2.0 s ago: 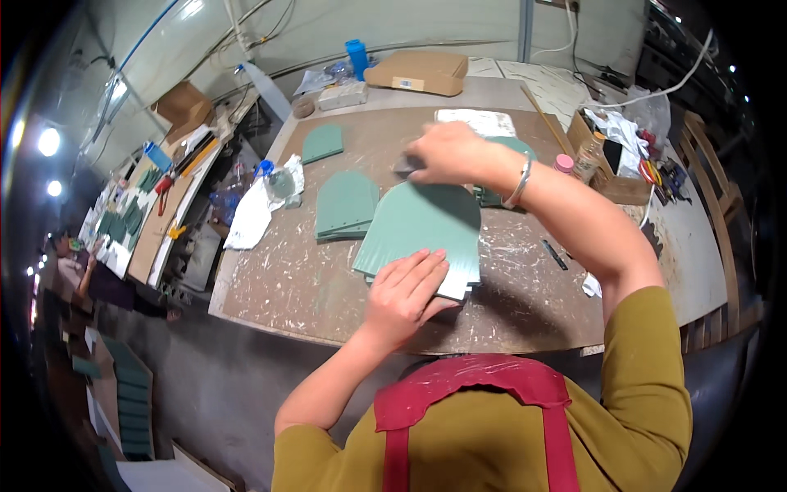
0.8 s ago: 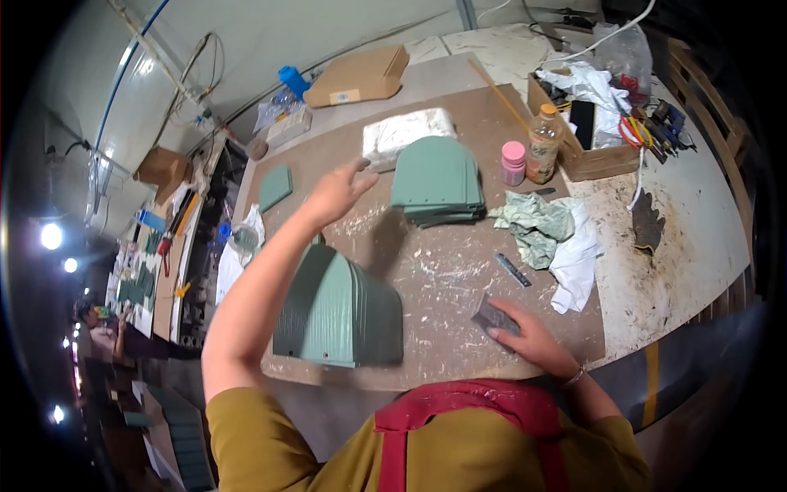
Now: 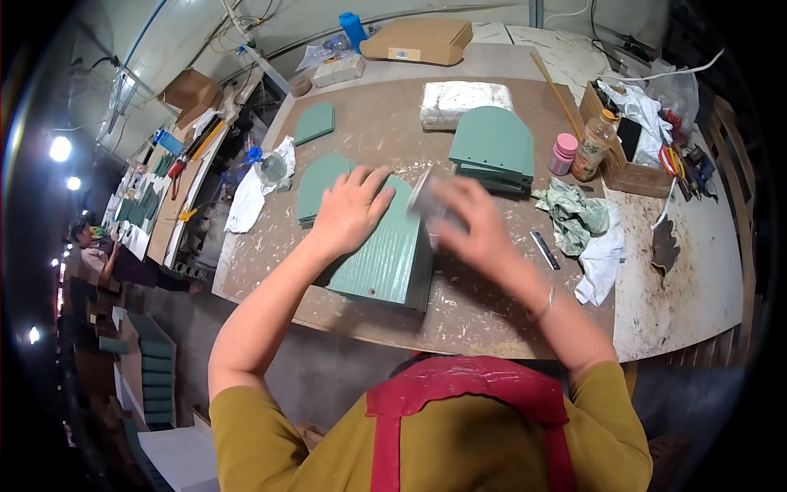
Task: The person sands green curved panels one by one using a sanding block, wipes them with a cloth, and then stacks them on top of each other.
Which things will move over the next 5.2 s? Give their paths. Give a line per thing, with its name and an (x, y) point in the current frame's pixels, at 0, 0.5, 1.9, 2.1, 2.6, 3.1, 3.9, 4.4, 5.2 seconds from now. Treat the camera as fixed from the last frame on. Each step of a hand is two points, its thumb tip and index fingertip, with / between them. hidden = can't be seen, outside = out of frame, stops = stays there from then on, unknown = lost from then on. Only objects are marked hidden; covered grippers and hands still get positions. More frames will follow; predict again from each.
gray sanding block: (433, 200) (430, 239) (310, 234) (328, 185) (484, 181) (496, 203) (405, 280) (427, 241) (298, 302)
green arched panel: (375, 242) (375, 242) (375, 242) (375, 242) (330, 211) (339, 218) (362, 238) (365, 243) (368, 234)
left hand: (389, 197)/(386, 172) (384, 197)/(381, 175) (424, 303)/(416, 250) (424, 302)/(415, 249) (311, 254)/(297, 213) (274, 229)/(282, 212) (378, 303)/(362, 249) (397, 304)/(374, 259) (391, 301)/(389, 274)
right hand: (434, 231)/(436, 184) (426, 272)/(425, 214) (316, 220)/(322, 201) (330, 199)/(337, 173) (484, 188)/(484, 175) (497, 196)/(491, 181) (418, 318)/(392, 262) (429, 260)/(428, 212) (310, 308)/(302, 287)

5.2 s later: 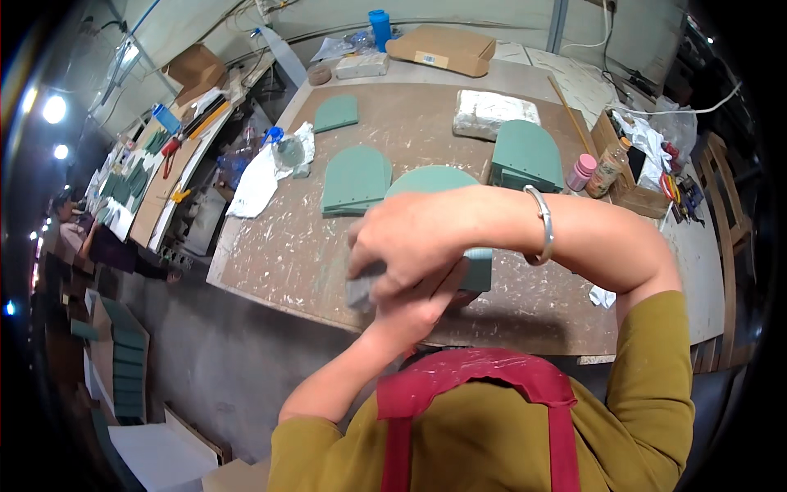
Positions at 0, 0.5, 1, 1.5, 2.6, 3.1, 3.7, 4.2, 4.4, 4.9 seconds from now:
gray sanding block: (363, 288) (365, 239) (493, 173) (334, 214) (419, 210) (430, 203) (440, 182) (605, 203) (602, 244) (559, 257)
green arched panel: (437, 221) (436, 225) (436, 232) (437, 229) (435, 236) (433, 237) (426, 225) (524, 142) stops
left hand: (455, 292)/(462, 262) (460, 292)/(463, 262) (380, 258)/(364, 241) (469, 292)/(478, 268) (367, 260)/(366, 266) (355, 245)/(363, 266) (353, 229)/(362, 246) (477, 126)/(480, 145) (494, 131)/(496, 145) (455, 165)/(477, 151)
right hand: (382, 294)/(363, 272) (383, 248)/(379, 228) (499, 184)/(494, 152) (349, 235)/(342, 216) (426, 228)/(410, 184) (434, 220)/(417, 180) (456, 194)/(432, 159) (633, 207)/(605, 185) (623, 246)/(606, 229) (564, 258)/(561, 233)

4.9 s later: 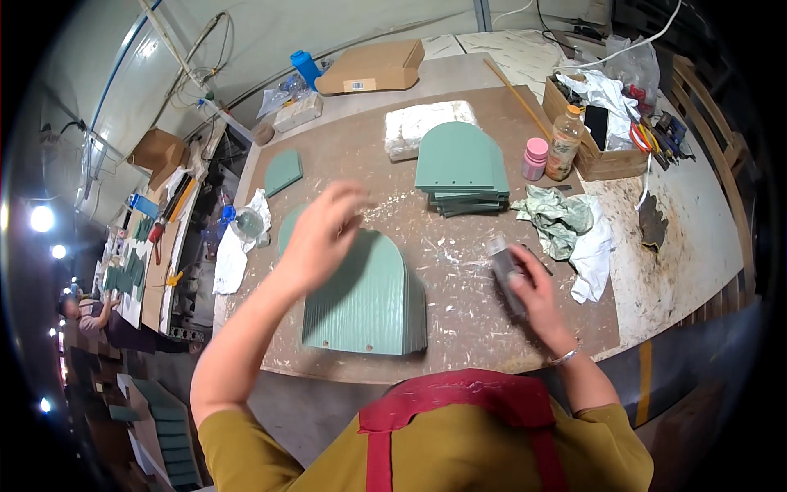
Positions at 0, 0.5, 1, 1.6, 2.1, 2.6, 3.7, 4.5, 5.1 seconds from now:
gray sanding block: (508, 277) (437, 249) (408, 287) (364, 220) (303, 231) (295, 287) (425, 191) (420, 297) (404, 245)
green arched panel: (357, 293) (357, 293) (357, 293) (357, 293) (357, 293) (357, 293) (334, 273) (367, 286) (363, 284)
left hand: (356, 225)/(372, 203) (367, 251)/(359, 223) (368, 248)/(363, 221) (422, 341)/(418, 308) (427, 326)/(413, 287) (424, 332)/(411, 293) (301, 314)/(293, 298) (406, 350)/(377, 299) (402, 349)/(377, 301)
right hand: (510, 279)/(508, 247) (442, 281)/(435, 235) (414, 315)/(400, 272) (363, 227)/(376, 204) (308, 250)/(303, 229) (308, 298)/(298, 279) (437, 169)/(417, 173) (437, 333)/(421, 275) (406, 262)/(407, 221)

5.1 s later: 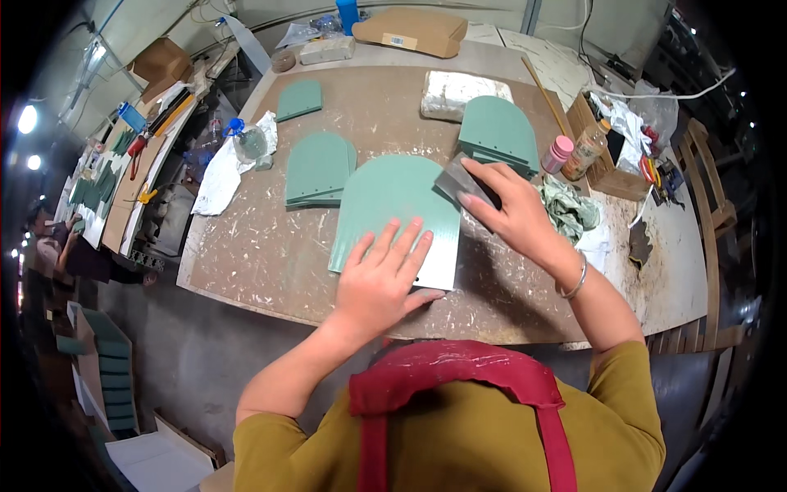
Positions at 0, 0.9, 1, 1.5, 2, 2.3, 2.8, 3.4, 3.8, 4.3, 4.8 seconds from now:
gray sanding block: (464, 184) (426, 105) (446, 97) (456, 133) (385, 159) (442, 119) (541, 158) (523, 202) (533, 217) (552, 232) (554, 231)
green arched panel: (497, 128) (497, 128) (497, 128) (497, 128) (497, 128) (497, 128) (497, 128) (497, 128) (497, 128) (495, 126) (357, 84)
green arched panel: (397, 219) (405, 219) (402, 219) (401, 222) (401, 231) (404, 224) (340, 210) (316, 162) stops
left hand: (437, 291)/(425, 234) (443, 291)/(441, 245) (442, 290)/(438, 244) (437, 287)/(431, 233) (437, 273)/(433, 222) (369, 237)/(335, 215) (268, 192)/(283, 204) (270, 162)/(268, 168) (444, 136)/(440, 151) (481, 145)/(471, 156) (308, 105)/(322, 112)
right hand: (467, 200)/(470, 164) (429, 116)/(433, 95) (445, 109)/(450, 90) (458, 150)/(459, 120) (393, 169)/(392, 144) (441, 132)/(440, 108) (551, 148)/(539, 138) (535, 193)/(522, 184) (553, 214)/(536, 208) (573, 227)/(561, 219) (576, 226)/(559, 219)

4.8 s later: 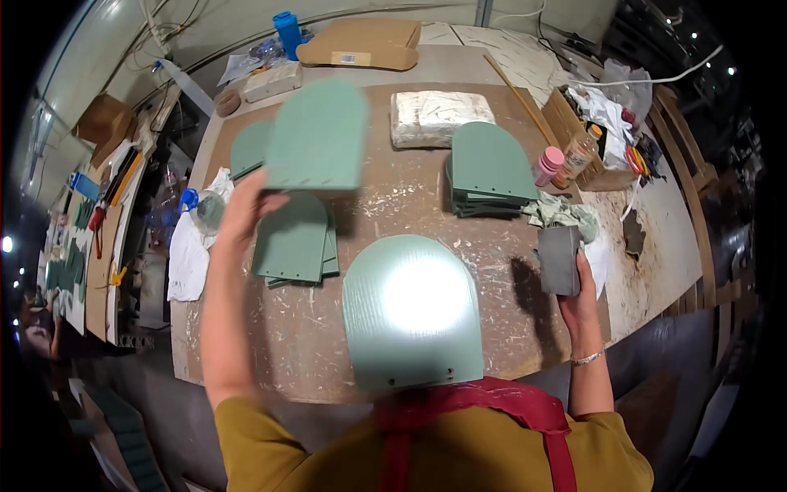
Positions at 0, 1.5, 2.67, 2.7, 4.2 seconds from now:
gray sanding block: (559, 260) (491, 255) (467, 350) (469, 363) (336, 272)
green arched panel: (316, 137) (276, 233) stops
left hand: (261, 170)/(279, 171) (422, 246)/(415, 224) (415, 247)/(410, 227) (415, 248)/(411, 227) (469, 366)/(463, 339)
right hand: (582, 253)/(562, 245) (487, 284)/(492, 234) (492, 318)/(486, 283) (486, 339)/(477, 309) (355, 297)/(332, 265)

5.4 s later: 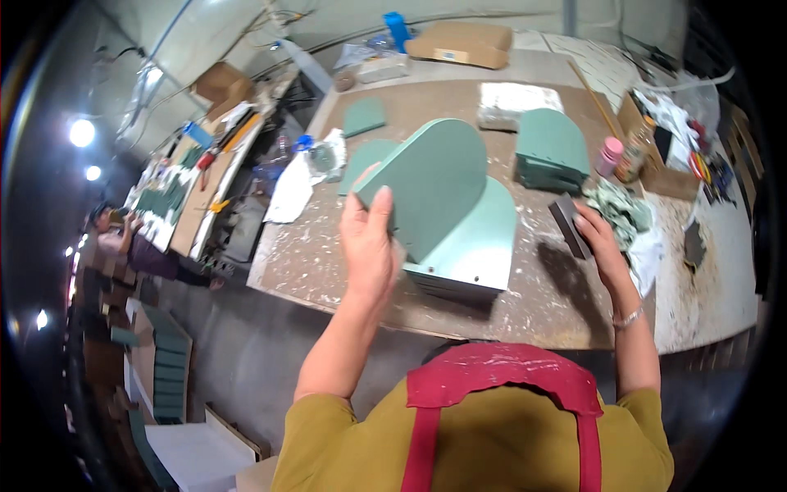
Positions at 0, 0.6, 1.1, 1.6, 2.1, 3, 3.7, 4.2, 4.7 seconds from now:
gray sanding block: (569, 226) (565, 226) (497, 281) (539, 182) (398, 224) (544, 193) (580, 274) (604, 196) (605, 200)
green arched panel: (427, 184) (464, 234) (467, 227) (470, 227) (456, 244) (462, 229) (522, 120) (545, 140) (563, 133)
left hand: (385, 191)/(379, 165) (388, 214)/(381, 196) (466, 235)/(469, 203) (480, 248)/(482, 212) (507, 293)/(508, 257) (427, 236)/(406, 243) (480, 108)/(482, 121) (518, 123)/(505, 132) (512, 136)/(503, 115)
right hand: (577, 219)/(568, 206) (570, 220)/(564, 202) (507, 310)/(490, 270) (541, 192)/(545, 167) (407, 242)/(408, 222) (546, 207)/(547, 180) (581, 271)/(578, 249) (622, 186)/(605, 182) (614, 194)/(607, 182)

